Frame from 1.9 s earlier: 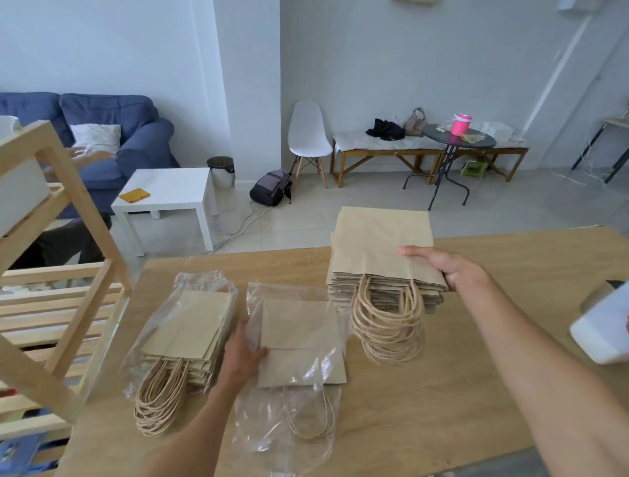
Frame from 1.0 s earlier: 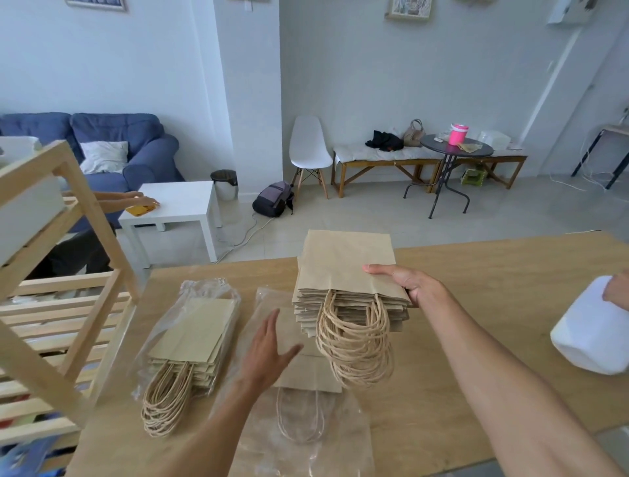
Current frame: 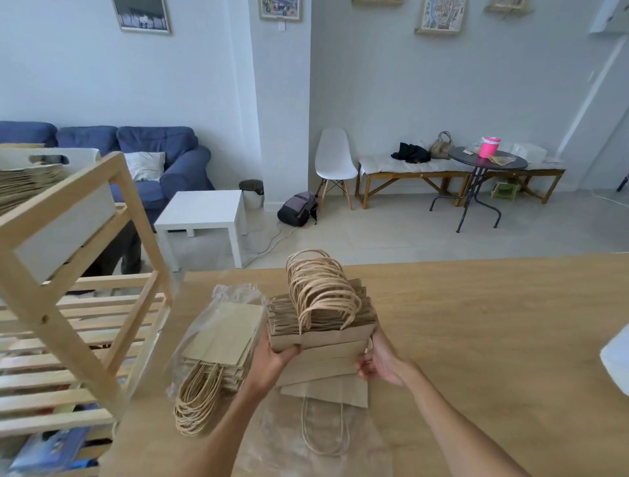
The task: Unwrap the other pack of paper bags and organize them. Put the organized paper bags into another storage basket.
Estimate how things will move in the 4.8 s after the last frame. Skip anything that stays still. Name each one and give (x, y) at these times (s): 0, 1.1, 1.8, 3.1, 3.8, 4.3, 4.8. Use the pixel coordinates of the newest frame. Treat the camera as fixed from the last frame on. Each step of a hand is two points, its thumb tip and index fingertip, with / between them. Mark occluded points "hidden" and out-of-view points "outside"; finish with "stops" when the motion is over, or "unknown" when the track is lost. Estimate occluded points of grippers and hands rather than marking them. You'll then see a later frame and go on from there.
unwrapped stack of brown paper bags: (320, 332) (324, 340) (326, 322) outside outside outside outside
left hand: (301, 349)/(288, 321) (287, 338)/(276, 325) (303, 336)/(286, 323) outside outside outside outside
right hand: (371, 310)/(348, 352) (359, 337)/(353, 340) (353, 324)/(356, 315) outside outside outside outside

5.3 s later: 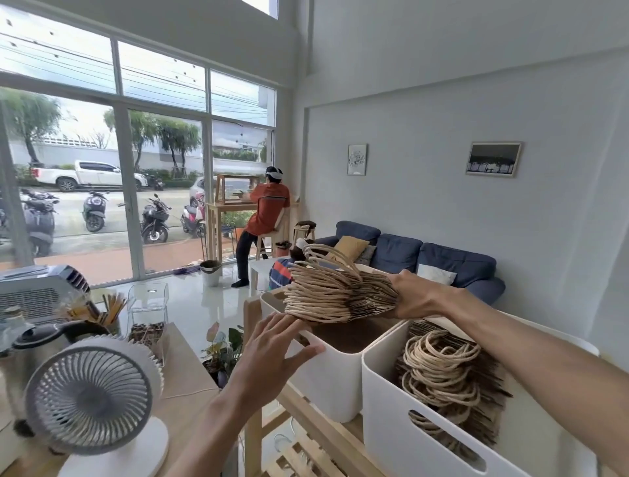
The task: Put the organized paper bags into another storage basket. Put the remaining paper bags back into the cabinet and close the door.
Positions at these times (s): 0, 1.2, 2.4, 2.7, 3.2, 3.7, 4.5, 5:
unwrapped stack of brown paper bags: (349, 293) (343, 305) (346, 310) (338, 306) (344, 309) stops
left hand: (321, 345)/(314, 330) (318, 347)/(303, 325) (315, 347)/(299, 329) (314, 349)/(299, 325) (323, 324)/(316, 310) outside outside outside
right hand: (373, 315)/(362, 296) (337, 351)/(324, 295) (318, 307)/(336, 284) (314, 319)/(330, 303) (362, 295)/(366, 280) outside unknown

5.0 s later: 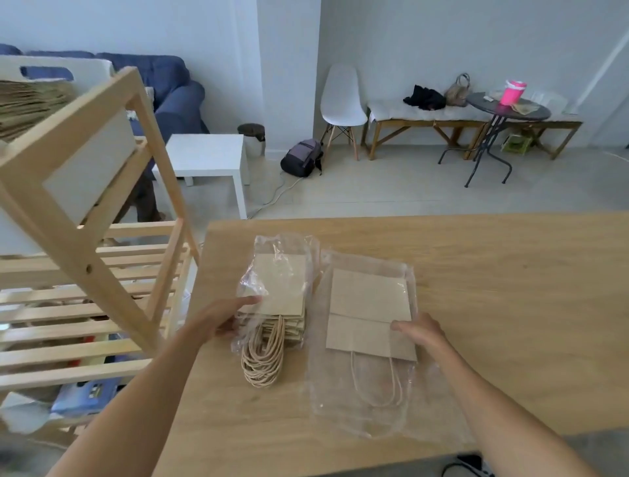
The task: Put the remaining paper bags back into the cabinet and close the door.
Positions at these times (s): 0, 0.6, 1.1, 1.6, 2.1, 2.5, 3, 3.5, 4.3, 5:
thick pack of small paper bags in plastic: (276, 298) (283, 305) (280, 391) outside outside (272, 452) (267, 400) (264, 411) (264, 419) (264, 426)
flat paper bag in clear plastic wrapper: (369, 327) (361, 336) (405, 413) outside outside outside (349, 417) (341, 421) (347, 436) (354, 452)
left hand: (262, 302)/(250, 314) (277, 316)/(270, 316) (274, 414)/(270, 411) outside outside (267, 465)/(263, 455) (261, 407)/(252, 401) (246, 419)/(234, 416) outside outside
right hand: (390, 326)/(409, 326) (389, 336)/(386, 328) (426, 383)/(426, 362) outside outside outside/(395, 473) (364, 400)/(369, 384) (359, 401)/(381, 372) outside outside

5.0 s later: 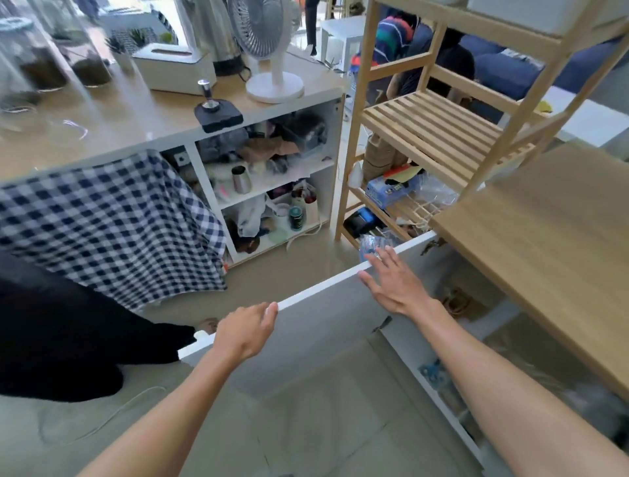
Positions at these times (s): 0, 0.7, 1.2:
white cabinet door: (310, 329) (364, 373) (425, 385)
left hand: (273, 303)/(266, 322) (398, 343)/(431, 324) (491, 384)/(502, 341)
right hand: (360, 271)/(368, 252) (383, 405)/(407, 359) outside/(552, 439)

